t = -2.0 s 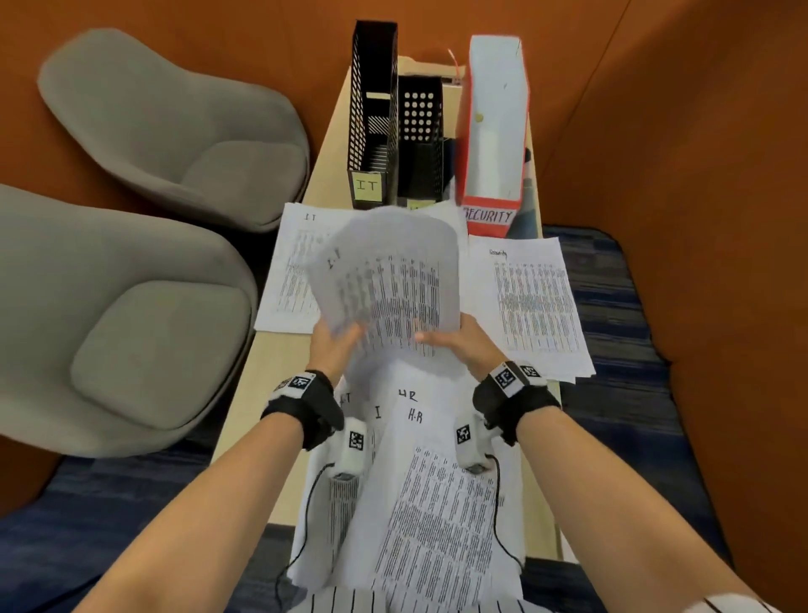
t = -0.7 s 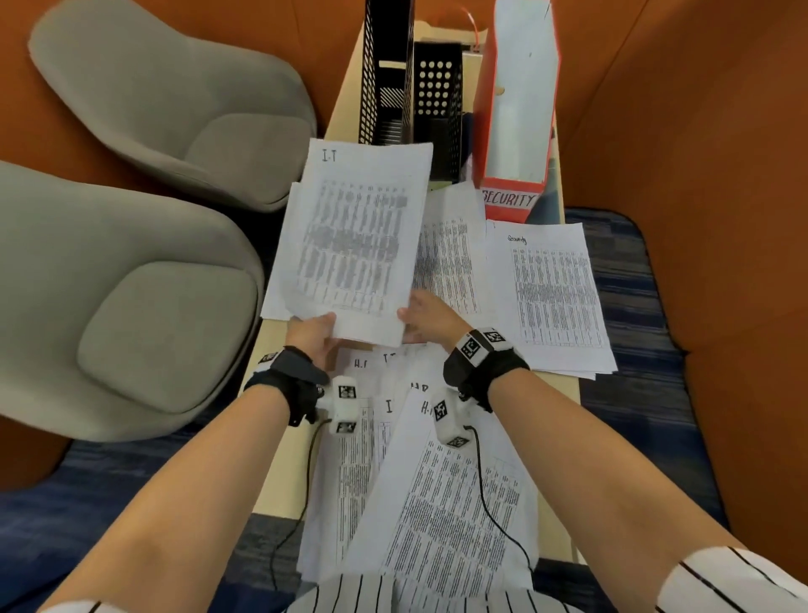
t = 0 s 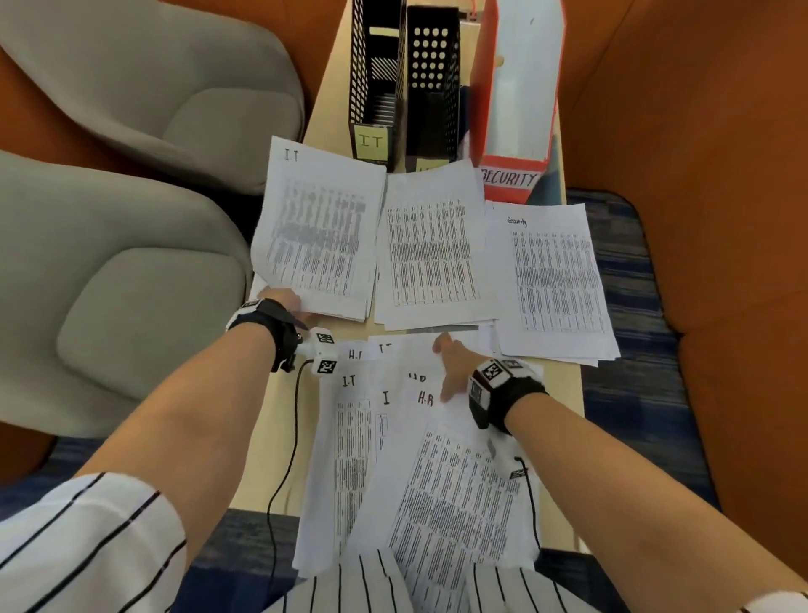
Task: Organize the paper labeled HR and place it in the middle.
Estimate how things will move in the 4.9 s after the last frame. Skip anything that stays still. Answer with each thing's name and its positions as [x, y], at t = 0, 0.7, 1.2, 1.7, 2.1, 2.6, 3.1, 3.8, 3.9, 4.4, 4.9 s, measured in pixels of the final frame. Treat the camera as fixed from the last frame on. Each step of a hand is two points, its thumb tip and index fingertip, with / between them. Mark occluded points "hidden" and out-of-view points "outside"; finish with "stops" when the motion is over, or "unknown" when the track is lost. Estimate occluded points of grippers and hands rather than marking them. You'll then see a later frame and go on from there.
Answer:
printed sheets labeled IT: [319, 231] [324, 249] stops
printed sheets labeled HR: [451, 493] [451, 493] [448, 503] [454, 496] [440, 501] [444, 509] [447, 508] [448, 505] [449, 506] [450, 504] [454, 517]
left hand: [311, 302]/[299, 306] [403, 397]/[398, 386] [377, 394]/[382, 381] [381, 400]/[384, 393] [381, 402]/[388, 377] [386, 394]/[391, 396] [406, 392]/[416, 399] [408, 397]/[419, 408] [409, 393]/[408, 409] [429, 396]/[429, 411] [376, 403]/[376, 386]
right hand: [444, 399]/[437, 354] [443, 409]/[434, 372] [473, 409]/[470, 405] [477, 408]/[458, 370] [460, 404]/[451, 373] [468, 423]/[460, 412] [463, 424]/[460, 398] [465, 416]/[443, 370] [465, 416]/[440, 371] [461, 409]/[454, 402] [477, 432]/[467, 430]

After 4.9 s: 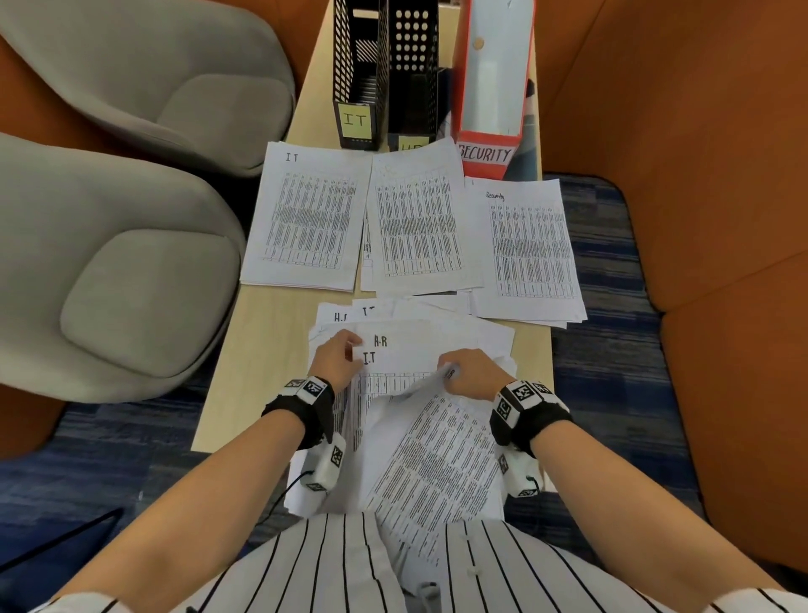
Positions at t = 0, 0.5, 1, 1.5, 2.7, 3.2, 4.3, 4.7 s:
printed sheets labeled HR: [432, 464] [434, 465] [437, 459] [437, 460] [429, 423] [410, 324] [422, 280] [413, 258]
left hand: [359, 360]/[360, 345] [370, 339]/[365, 332] [359, 341]/[370, 324] [372, 351]/[375, 346] [369, 309]/[371, 311] [384, 226]/[392, 156] [357, 267]/[355, 242] [354, 218]/[342, 206]
right hand: [451, 385]/[443, 384] [447, 375]/[446, 376] [455, 372]/[457, 379] [456, 374]/[457, 381] [434, 381]/[427, 385] [446, 272]/[451, 270] [450, 284]/[457, 246] [456, 253]/[469, 217]

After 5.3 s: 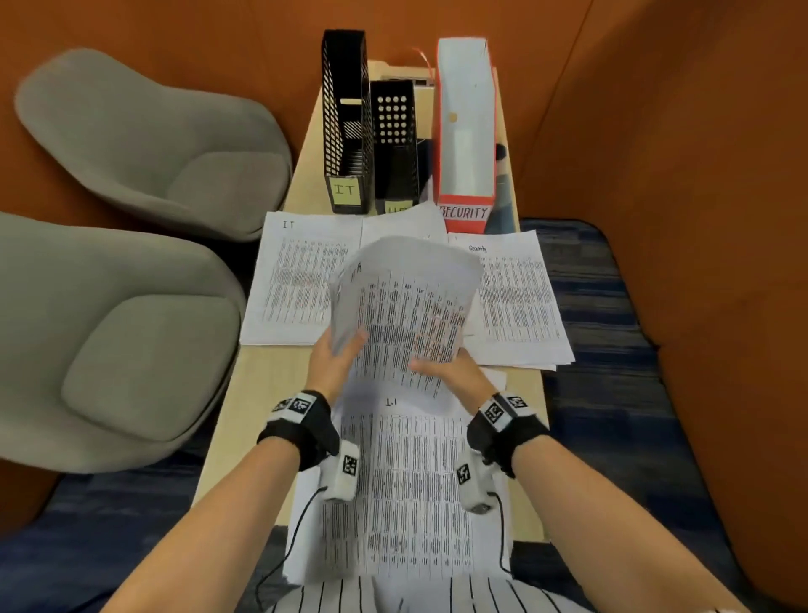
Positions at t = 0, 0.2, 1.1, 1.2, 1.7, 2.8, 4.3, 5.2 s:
printed sheets labeled HR: [404, 322] [391, 314] [391, 258] [401, 261] [401, 274] stops
printed sheets labeled IT: [407, 487] [407, 487] [407, 487] [407, 487] [407, 487] [400, 496] [405, 483] [383, 391]
left hand: [370, 324]/[350, 315] [358, 317]/[349, 315] [339, 296]/[342, 307] [344, 332]/[344, 339] [326, 413]/[302, 399] [337, 404]/[348, 375] [354, 431]/[358, 429] [338, 330]/[336, 333]
right hand: [401, 357]/[422, 330] [409, 318]/[444, 313] [466, 324]/[457, 325] [467, 322]/[461, 325] [446, 350]/[461, 324] [421, 423]/[420, 425] [428, 408]/[421, 400] [408, 367]/[413, 357]

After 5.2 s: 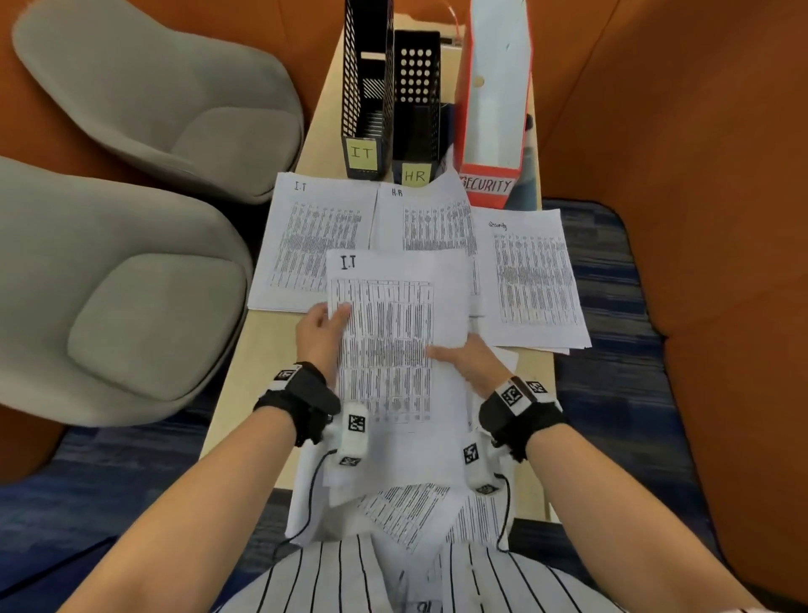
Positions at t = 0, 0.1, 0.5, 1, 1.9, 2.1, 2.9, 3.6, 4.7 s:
printed sheets labeled IT: [395, 364] [404, 334] [398, 279] [398, 217] [311, 232] [315, 247] stops
printed sheets labeled HR: [410, 508] [410, 508] [410, 508] [410, 508] [410, 508] [410, 508] [430, 462] [431, 471] [430, 472]
left hand: [352, 299]/[348, 302] [351, 281]/[347, 299] [332, 285]/[334, 260] [339, 293]/[323, 280] [262, 283]/[258, 279] [267, 291]/[248, 275] [392, 389]/[395, 378] [381, 400]/[382, 380] [376, 385]/[380, 381]
right hand: [422, 342]/[426, 331] [438, 313]/[444, 307] [429, 298]/[440, 279] [428, 261]/[433, 255] [431, 380]/[438, 345] [429, 381]/[437, 343] [477, 399]/[469, 403] [457, 403]/[453, 369] [451, 411]/[442, 402]

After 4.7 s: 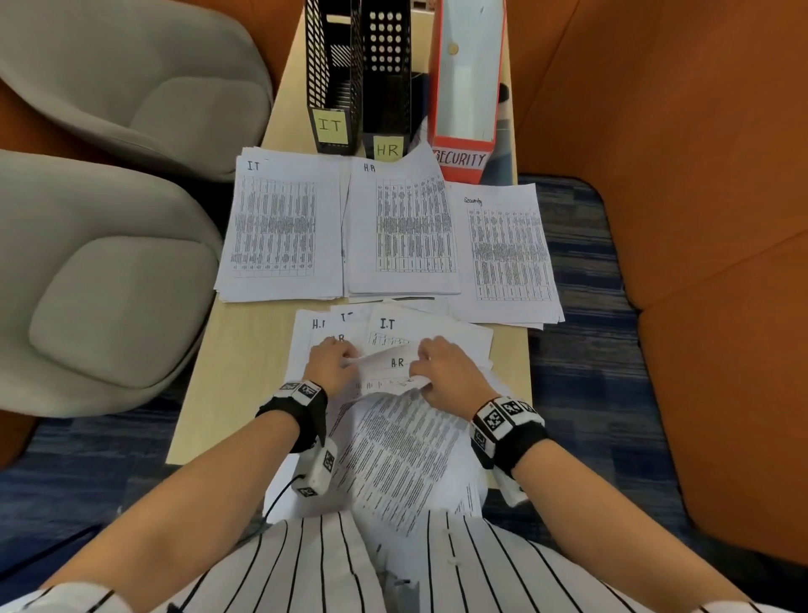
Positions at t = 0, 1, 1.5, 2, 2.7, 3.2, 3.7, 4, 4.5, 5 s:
printed sheets labeled HR: [398, 449] [395, 458] [401, 456] [399, 457] [402, 455] [394, 338] [395, 257] [403, 251] [389, 252] [403, 192]
left hand: [351, 365]/[355, 361] [353, 372]/[353, 372] [348, 366]/[338, 346] [349, 361]/[353, 373] [338, 346]/[334, 335] [341, 316]/[334, 311] [344, 240]/[330, 222] [332, 214]/[300, 185] [328, 213]/[314, 208] [350, 223]/[348, 231]
right hand: [426, 389]/[417, 380] [410, 409]/[392, 394] [416, 393]/[418, 391] [418, 402]/[414, 391] [415, 382]/[409, 363] [461, 290]/[510, 264] [430, 288]/[436, 263] [434, 253]/[450, 228] [425, 247]/[437, 223] [435, 190]/[446, 186]

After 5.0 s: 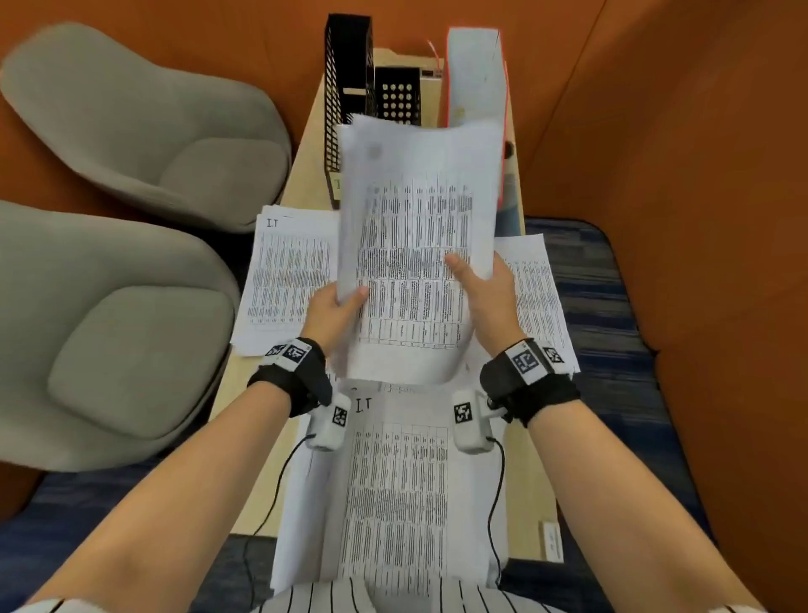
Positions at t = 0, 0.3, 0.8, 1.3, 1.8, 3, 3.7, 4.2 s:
printed sheets labeled HR: [415, 254] [398, 290] [410, 280] stops
printed sheets labeled IT: [405, 493] [405, 493] [405, 493] [407, 496] [425, 484] [419, 503] [422, 485] [415, 358]
left hand: [364, 285]/[362, 292] [352, 285]/[346, 287] [340, 395]/[321, 383] [330, 398]/[327, 377] [394, 403]/[401, 398] [387, 420]/[392, 421] [387, 404]/[370, 388] [353, 332]/[357, 308]
right hand: [446, 255]/[457, 249] [429, 335]/[443, 336] [459, 290]/[474, 276] [427, 412]/[420, 411] [459, 407]/[451, 402] [433, 426]/[416, 391] [437, 417]/[438, 410] [463, 359]/[465, 334]

